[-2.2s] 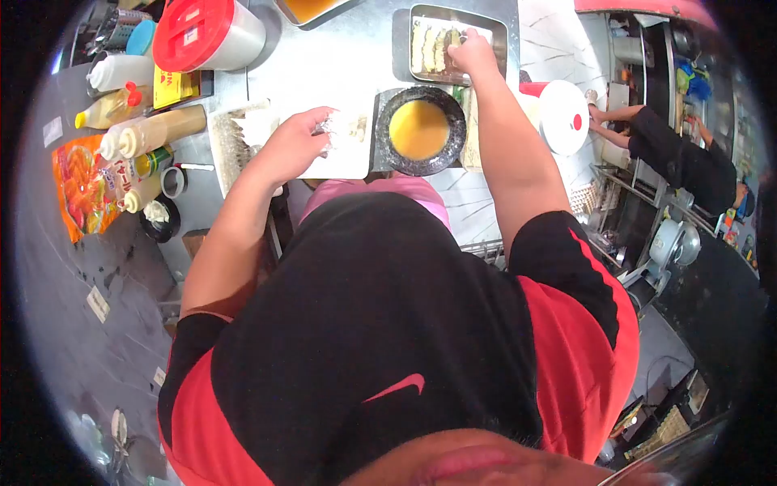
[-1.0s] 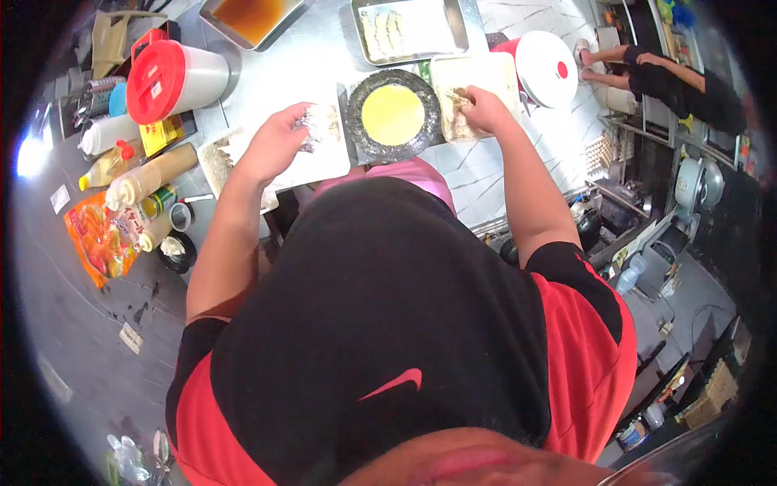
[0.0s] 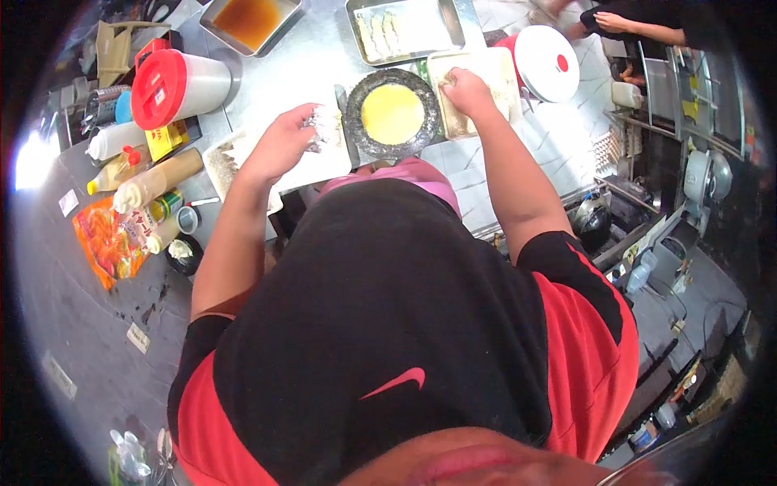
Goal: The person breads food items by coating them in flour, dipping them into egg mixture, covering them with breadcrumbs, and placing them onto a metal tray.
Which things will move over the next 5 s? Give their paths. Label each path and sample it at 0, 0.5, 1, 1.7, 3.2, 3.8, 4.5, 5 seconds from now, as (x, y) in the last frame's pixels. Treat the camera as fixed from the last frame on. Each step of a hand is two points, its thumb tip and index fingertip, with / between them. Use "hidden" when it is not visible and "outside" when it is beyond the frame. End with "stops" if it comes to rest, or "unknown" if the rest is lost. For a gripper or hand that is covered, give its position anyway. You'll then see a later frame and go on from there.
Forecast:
breaded shrimp: (454, 97) (465, 95) (440, 28) (410, 31) stops
breaded shrimp: hidden hidden hidden hidden hidden (278, 155) (274, 169) (294, 158)
left hand: (318, 131)/(334, 115) (316, 134)/(332, 116) (325, 144)/(338, 123) (368, 173)/(369, 154) (278, 160)/(274, 144) (252, 180)/(252, 164) (245, 181)/(246, 165) (241, 178)/(244, 160)
right hand: (443, 86)/(450, 79) (472, 78)/(472, 74) (440, 12)/(440, 14) (414, 35)/(410, 13) (329, 139)/(330, 129) (287, 147)/(287, 138) (296, 174)/(286, 170) (305, 155)/(297, 150)

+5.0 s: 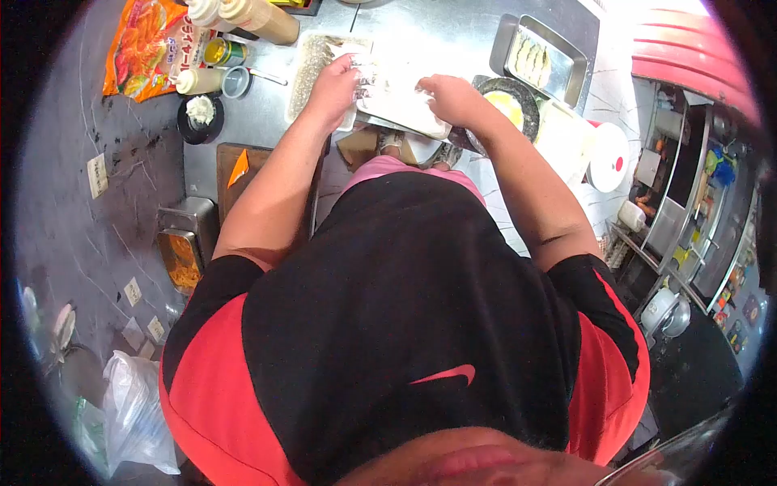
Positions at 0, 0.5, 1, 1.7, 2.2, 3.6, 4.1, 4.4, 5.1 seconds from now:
breaded shrimp: (414, 94) (428, 92) (427, 90) (431, 88) (486, 105) (515, 136) (513, 134) (526, 140) (559, 145)
left hand: (362, 72)/(374, 60) (372, 70)/(383, 59) (373, 69)/(385, 59) (383, 66)/(395, 56) (393, 65)/(407, 57) (476, 145)/(478, 133) (472, 156)/(473, 144) (473, 159)/(473, 145) (467, 158)/(471, 143)
right hand: (429, 98)/(420, 90) (444, 96)/(441, 94) (447, 94)/(443, 90) (440, 94)/(432, 85) (505, 111)/(498, 97) (528, 141)/(522, 136) (527, 137)/(520, 132) (537, 135)/(534, 128) (578, 146)/(574, 132)

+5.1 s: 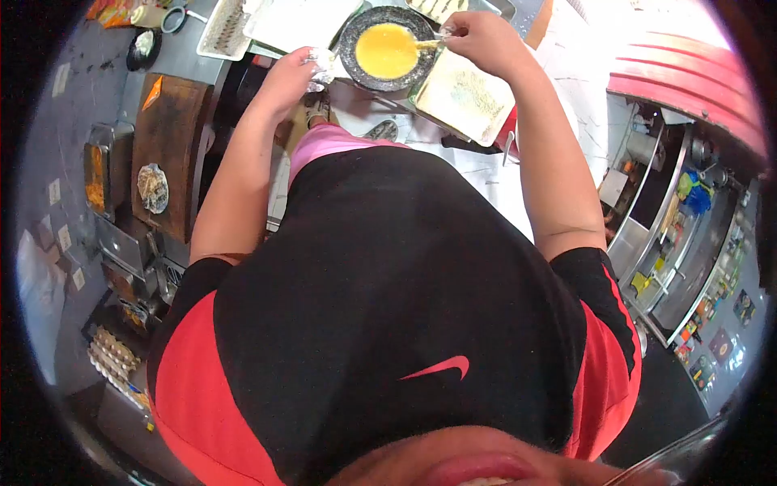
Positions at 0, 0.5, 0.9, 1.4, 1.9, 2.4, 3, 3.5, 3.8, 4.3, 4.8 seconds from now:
breaded shrimp: (427, 44) (452, 100) (459, 95) (466, 89) (462, 91) (465, 87) (447, 86) (461, 94) stops
left hand: (317, 65)/(330, 55) (329, 62)/(342, 54) (321, 62)/(335, 54) (314, 62)/(330, 54) (316, 60)/(331, 52) (317, 55)/(329, 50) (313, 42)/(330, 33) (293, 26)/(308, 25) (278, 16)/(297, 15) (277, 10)/(294, 10) (277, 8)/(295, 7)
right hand: (451, 42)/(451, 33) (461, 110)/(454, 104) (468, 122)/(462, 115) (475, 90)/(488, 88) (455, 94)/(479, 90) (457, 93)/(479, 83) (436, 93)/(461, 84) (462, 84)/(459, 80) (455, 99)/(472, 107) (459, 109)/(467, 114) (461, 102)/(469, 102)

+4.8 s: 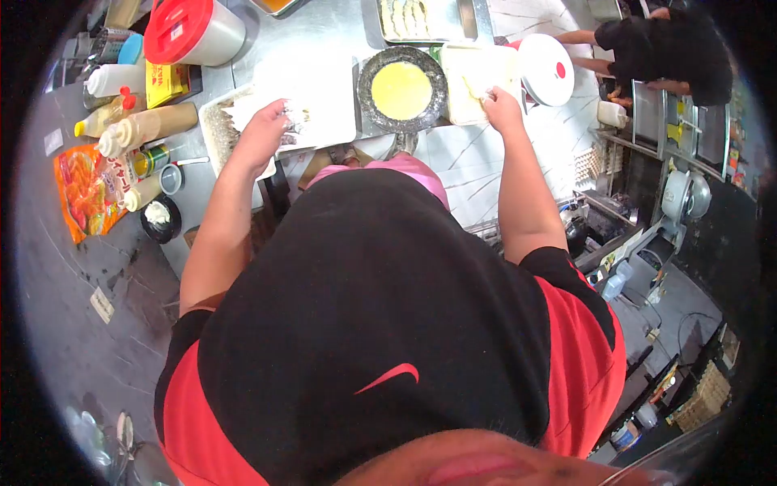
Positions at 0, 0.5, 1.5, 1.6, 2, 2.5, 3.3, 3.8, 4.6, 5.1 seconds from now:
breaded shrimp: (476, 92) (493, 87) (441, 19) stops
flour-coated shrimp: hidden hidden hidden hidden hidden hidden hidden (284, 121) (302, 105) (314, 99)
left hand: (292, 119)/(306, 107) (301, 111)/(316, 98) (332, 142)/(334, 130) (339, 150)/(340, 139) (348, 139)/(347, 125) (338, 140)/(343, 126) (261, 109)/(287, 102) (281, 109)/(291, 108) (303, 95)/(306, 93) (303, 90)/(310, 86)
right hand: (484, 99)/(487, 94) (504, 87)/(507, 83) (442, 4)/(437, 5) outside (440, 26)/(448, 25) (477, 77)/(477, 71) (471, 88)/(478, 91) (460, 97)/(472, 105) (466, 109)/(475, 115) (464, 107)/(473, 111)

